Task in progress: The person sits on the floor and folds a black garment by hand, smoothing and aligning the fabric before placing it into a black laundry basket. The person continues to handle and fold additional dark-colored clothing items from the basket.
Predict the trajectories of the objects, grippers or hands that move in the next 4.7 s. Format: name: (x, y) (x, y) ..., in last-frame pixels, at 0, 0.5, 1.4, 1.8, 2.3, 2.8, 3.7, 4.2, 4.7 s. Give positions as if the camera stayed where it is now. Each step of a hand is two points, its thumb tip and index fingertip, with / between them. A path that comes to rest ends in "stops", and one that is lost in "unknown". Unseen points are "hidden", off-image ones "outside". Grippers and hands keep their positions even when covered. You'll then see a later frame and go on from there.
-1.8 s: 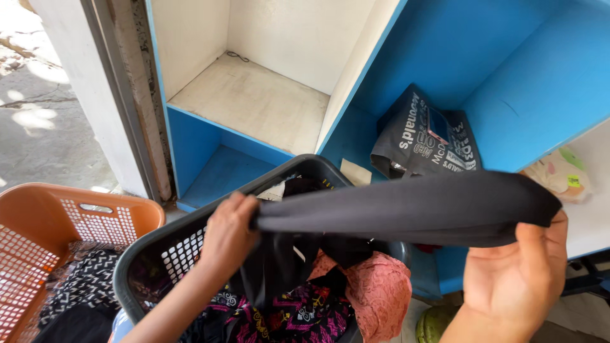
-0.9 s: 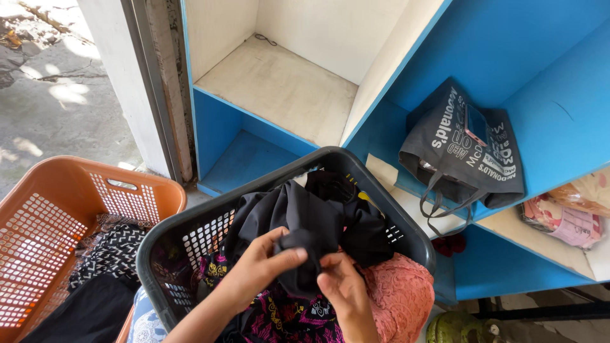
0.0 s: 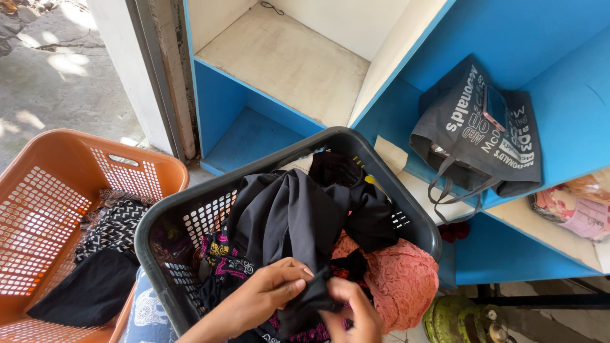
black garment: (294, 233) (332, 258) (379, 251) (345, 244) (284, 229) (299, 249) (271, 258) (334, 273) (334, 269)
left hand: (307, 283)/(315, 282) (295, 245)/(291, 218) (281, 225)/(281, 211) (249, 194)/(246, 184) (277, 137)/(285, 140) (259, 225)/(263, 191) (250, 191)/(265, 190) (338, 298)/(345, 248) (295, 208)/(307, 203)
right hand: (314, 279)/(333, 249) (423, 278)/(463, 255) (546, 248)/(555, 232) (472, 233)/(492, 230) (286, 253)/(310, 238) (366, 238)/(385, 216) (295, 265)/(307, 258) (388, 242)/(378, 231) (382, 217)/(376, 217)

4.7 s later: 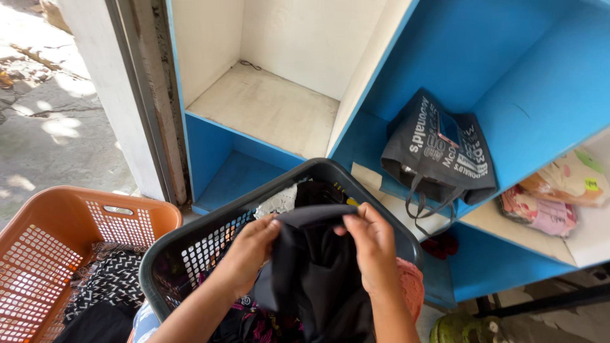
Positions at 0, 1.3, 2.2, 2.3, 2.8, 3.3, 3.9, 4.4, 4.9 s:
black garment: (315, 267) (318, 241) (352, 248) (368, 240) (326, 247) (329, 250) (316, 257) (315, 254) (368, 181)
left hand: (278, 221)/(289, 217) (287, 230)/(297, 230) (317, 269)/(291, 235) (314, 272)/(294, 218) (294, 212)/(307, 220) (313, 222)/(331, 228) (282, 224)/(302, 226) (327, 223)/(315, 192) (322, 157)/(313, 132)
right hand: (345, 217)/(341, 218) (330, 271)/(357, 250) (469, 222)/(460, 219) (485, 219)/(473, 222) (344, 243)/(359, 228) (348, 255)/(360, 240) (350, 226)/(351, 234) (340, 203)/(345, 204) outside

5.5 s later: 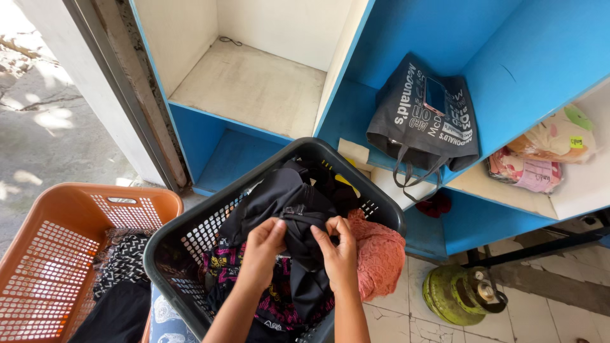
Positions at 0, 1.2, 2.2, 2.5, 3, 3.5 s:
black garment: (295, 229) (285, 233) (309, 236) (292, 235) (290, 234) (307, 238)
left hand: (284, 221)/(293, 229) (262, 236)/(276, 214) (270, 200)/(256, 225) (279, 212)/(289, 221) (276, 216)/(290, 220) (287, 254)/(292, 232)
right hand: (313, 227)/(328, 237) (294, 253)/(301, 241) (368, 233)/(364, 231) (330, 237)/(329, 235) (307, 245)/(312, 235) (407, 250)/(404, 240)

